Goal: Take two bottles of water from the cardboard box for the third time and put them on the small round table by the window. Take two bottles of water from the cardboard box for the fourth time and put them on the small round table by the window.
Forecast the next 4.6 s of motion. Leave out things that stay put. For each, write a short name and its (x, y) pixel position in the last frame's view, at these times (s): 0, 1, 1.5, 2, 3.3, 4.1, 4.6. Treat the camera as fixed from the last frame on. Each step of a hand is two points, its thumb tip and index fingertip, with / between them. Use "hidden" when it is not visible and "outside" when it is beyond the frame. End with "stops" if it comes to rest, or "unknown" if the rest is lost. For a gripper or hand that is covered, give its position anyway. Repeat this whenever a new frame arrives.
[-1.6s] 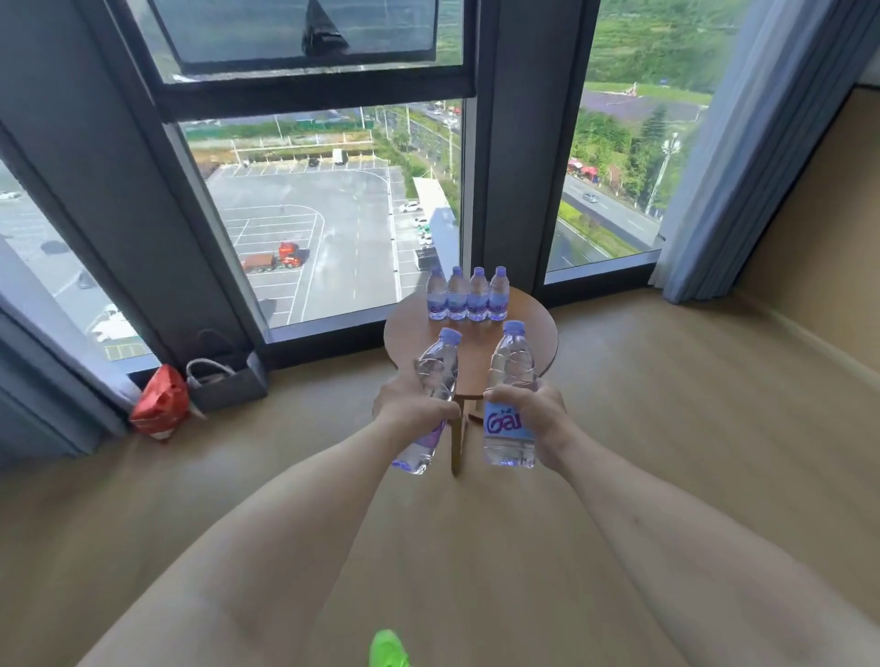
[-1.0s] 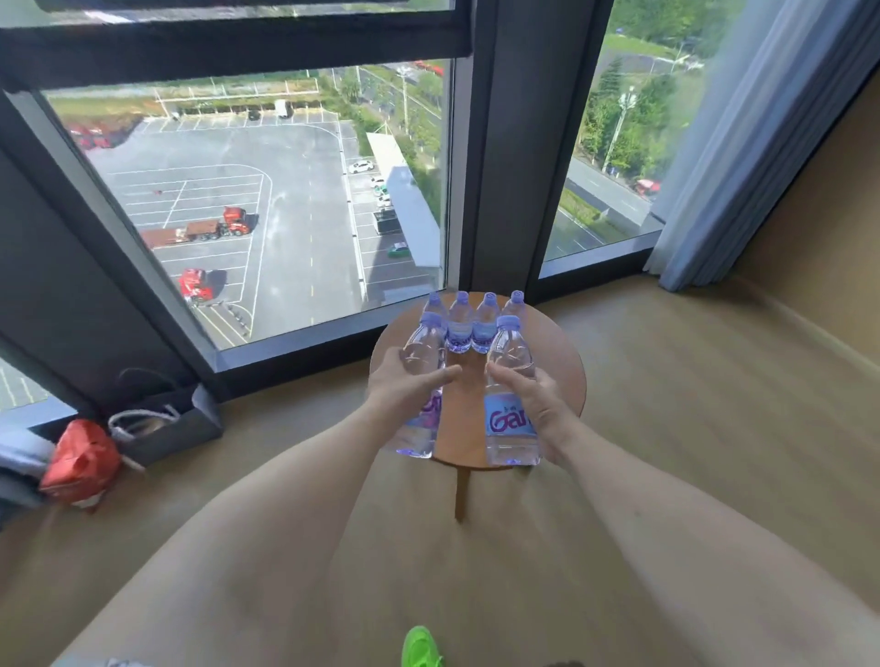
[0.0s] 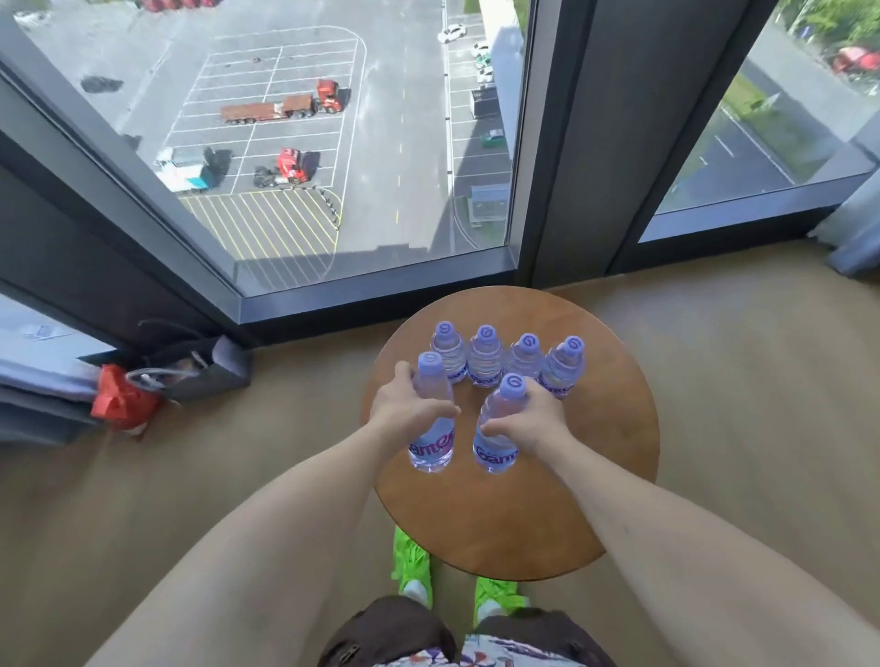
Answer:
clear water bottle with blue cap: (432, 414) (435, 373) (437, 374) (449, 385) (449, 385) hidden hidden
clear water bottle with blue cap: (500, 424) (480, 388) (476, 385) (487, 391) (487, 391) hidden hidden
left hand: (461, 408)/(422, 384) (452, 387)/(434, 368) (455, 390)/(440, 364) (439, 384)/(435, 347) (429, 295)/(414, 268) outside unknown
right hand: (482, 431)/(500, 403) (464, 393)/(491, 371) (456, 396)/(484, 373) (476, 391)/(483, 360) (456, 310)/(465, 271) outside unknown

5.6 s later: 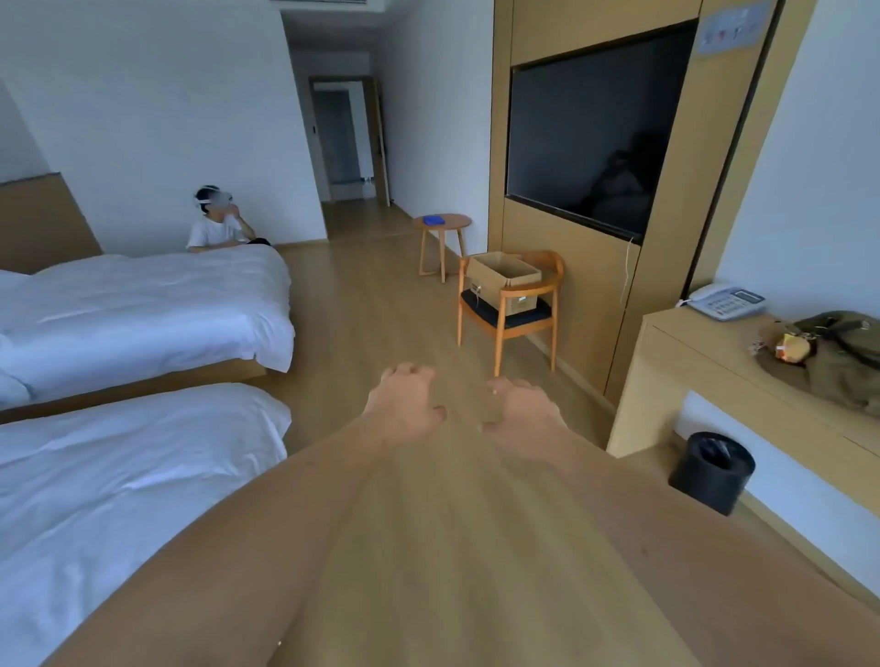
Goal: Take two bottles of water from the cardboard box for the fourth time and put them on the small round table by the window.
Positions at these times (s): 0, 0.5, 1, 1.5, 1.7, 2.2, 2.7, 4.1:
clear water bottle with blue cap: hidden hidden hidden hidden hidden hidden (484, 245) (487, 284)
clear water bottle with blue cap: hidden hidden hidden hidden hidden hidden (489, 253) (492, 297)
left hand: (443, 408)/(430, 371) (425, 314)/(417, 303) (454, 272)/(449, 264) (472, 247)/(470, 240) (471, 241)/(470, 235) (470, 234)/(470, 231) (478, 247)/(479, 247) (485, 287)/(499, 288)
right hand: (486, 427)/(491, 393) (451, 324)/(460, 308) (467, 282)/(474, 273) (479, 256)/(484, 250) (479, 252)/(482, 249) (475, 245)/(481, 244) (482, 252)/(486, 257) (488, 293)/(494, 299)

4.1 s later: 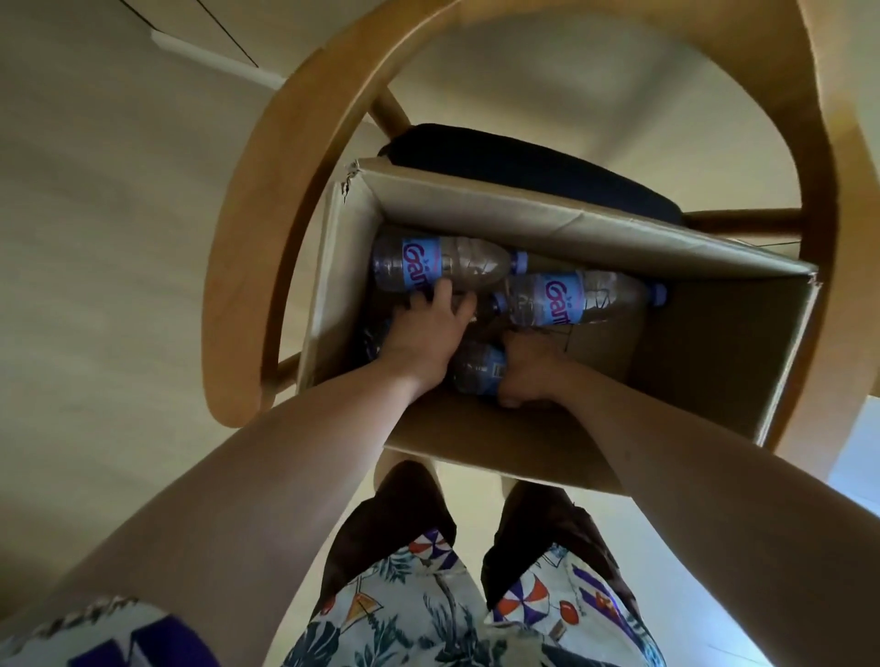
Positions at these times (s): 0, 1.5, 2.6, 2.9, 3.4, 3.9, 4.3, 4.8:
clear water bottle with blue cap: (417, 326) hidden hidden hidden outside outside outside outside
clear water bottle with blue cap: (498, 370) hidden outside outside outside outside outside outside

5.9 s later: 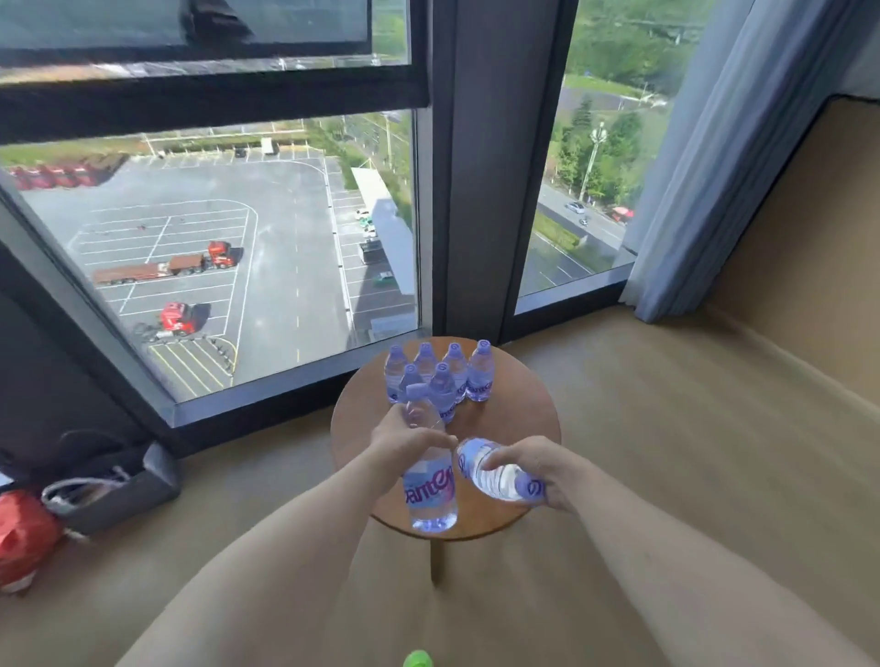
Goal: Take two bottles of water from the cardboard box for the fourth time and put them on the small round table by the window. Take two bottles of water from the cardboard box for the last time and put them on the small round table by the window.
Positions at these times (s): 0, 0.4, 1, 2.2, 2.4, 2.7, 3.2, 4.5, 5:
clear water bottle with blue cap: (428, 461) (425, 419) (432, 406) (425, 400) (429, 410) (429, 410) hidden hidden hidden
clear water bottle with blue cap: (499, 472) (489, 437) (473, 400) (470, 389) (470, 396) (470, 396) hidden hidden hidden
left hand: (459, 437)/(423, 415) (450, 400)/(421, 385) (451, 409)/(429, 391) (438, 398)/(418, 388) (430, 367)/(413, 361) (402, 326)/(381, 318) (238, 465)/(176, 465) unknown
right hand: (477, 472)/(487, 470) (481, 426)/(488, 411) (471, 386)/(471, 377) (466, 386)/(481, 372) (461, 363)/(469, 347) (427, 332)/(423, 307) (284, 456)/(245, 419) unknown

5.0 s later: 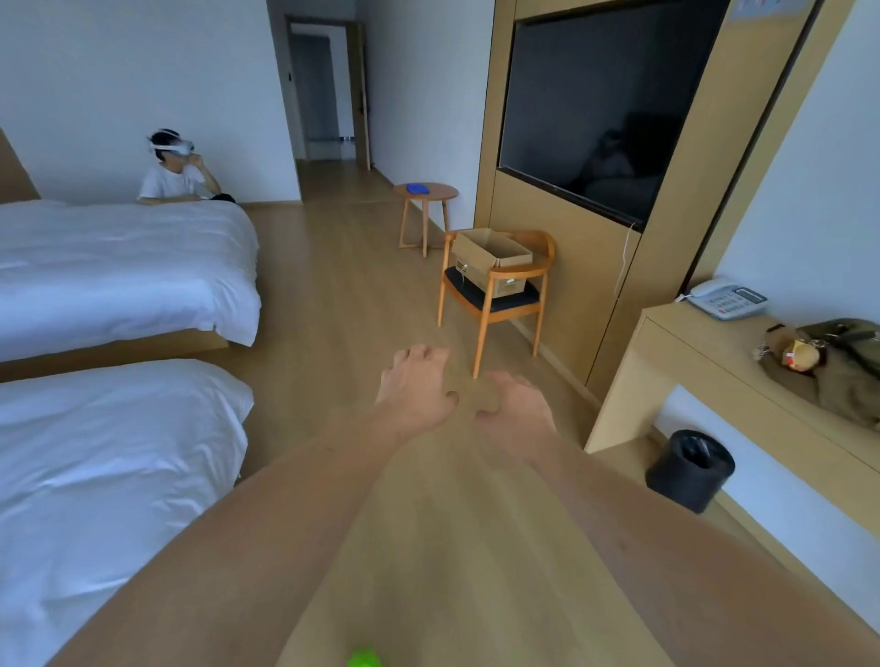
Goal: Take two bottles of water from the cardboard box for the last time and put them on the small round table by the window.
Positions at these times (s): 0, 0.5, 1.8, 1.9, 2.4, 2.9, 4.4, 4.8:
clear water bottle with blue cap: hidden hidden (486, 263) (486, 263) (486, 263) (486, 263) (489, 253) (507, 218)
clear water bottle with blue cap: hidden hidden (504, 272) (504, 272) (504, 272) (504, 272) (500, 265) (510, 236)
left hand: (453, 394)/(441, 357) (411, 286)/(406, 271) (436, 207)/(438, 202) (441, 205)/(443, 202) (460, 215)/(463, 212) (477, 224)/(480, 223) (484, 255)/(491, 255) (504, 223)/(510, 221)
right hand: (484, 413)/(487, 370) (436, 297)/(443, 278) (442, 211)/(448, 208) (445, 211)/(453, 208) (459, 225)/(467, 226) (481, 236)/(488, 241) (500, 258)/(499, 270) (508, 228)/(512, 239)

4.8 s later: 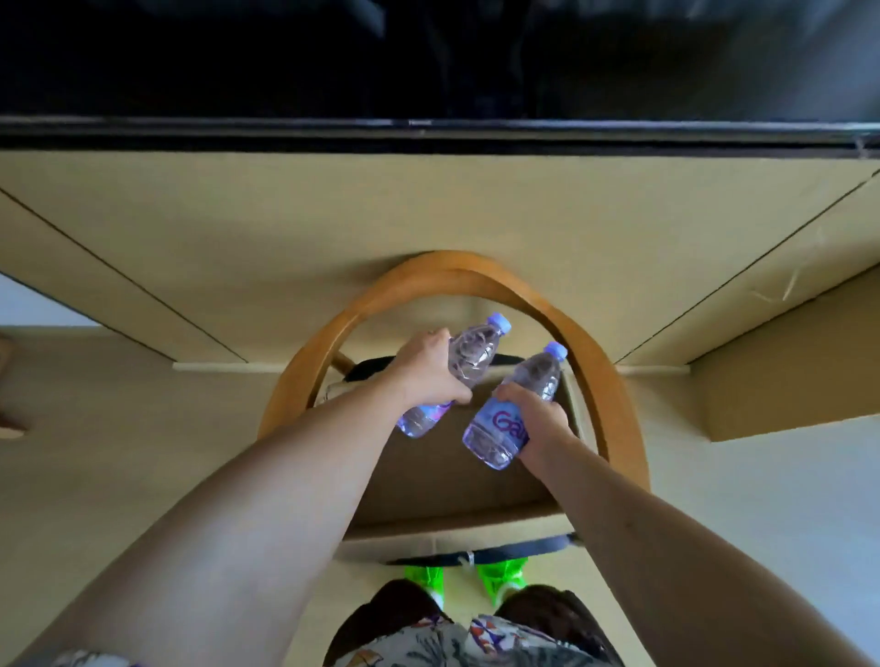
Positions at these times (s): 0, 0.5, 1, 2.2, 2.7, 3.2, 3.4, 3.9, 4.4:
clear water bottle with blue cap: (452, 375) (752, 328) outside hidden hidden hidden hidden hidden hidden
clear water bottle with blue cap: (516, 407) (861, 410) outside hidden hidden hidden hidden hidden hidden
left hand: (467, 401)/(447, 361) (796, 368)/(741, 287) outside unknown
right hand: (488, 394)/(510, 396) (845, 399)/(845, 389) outside unknown

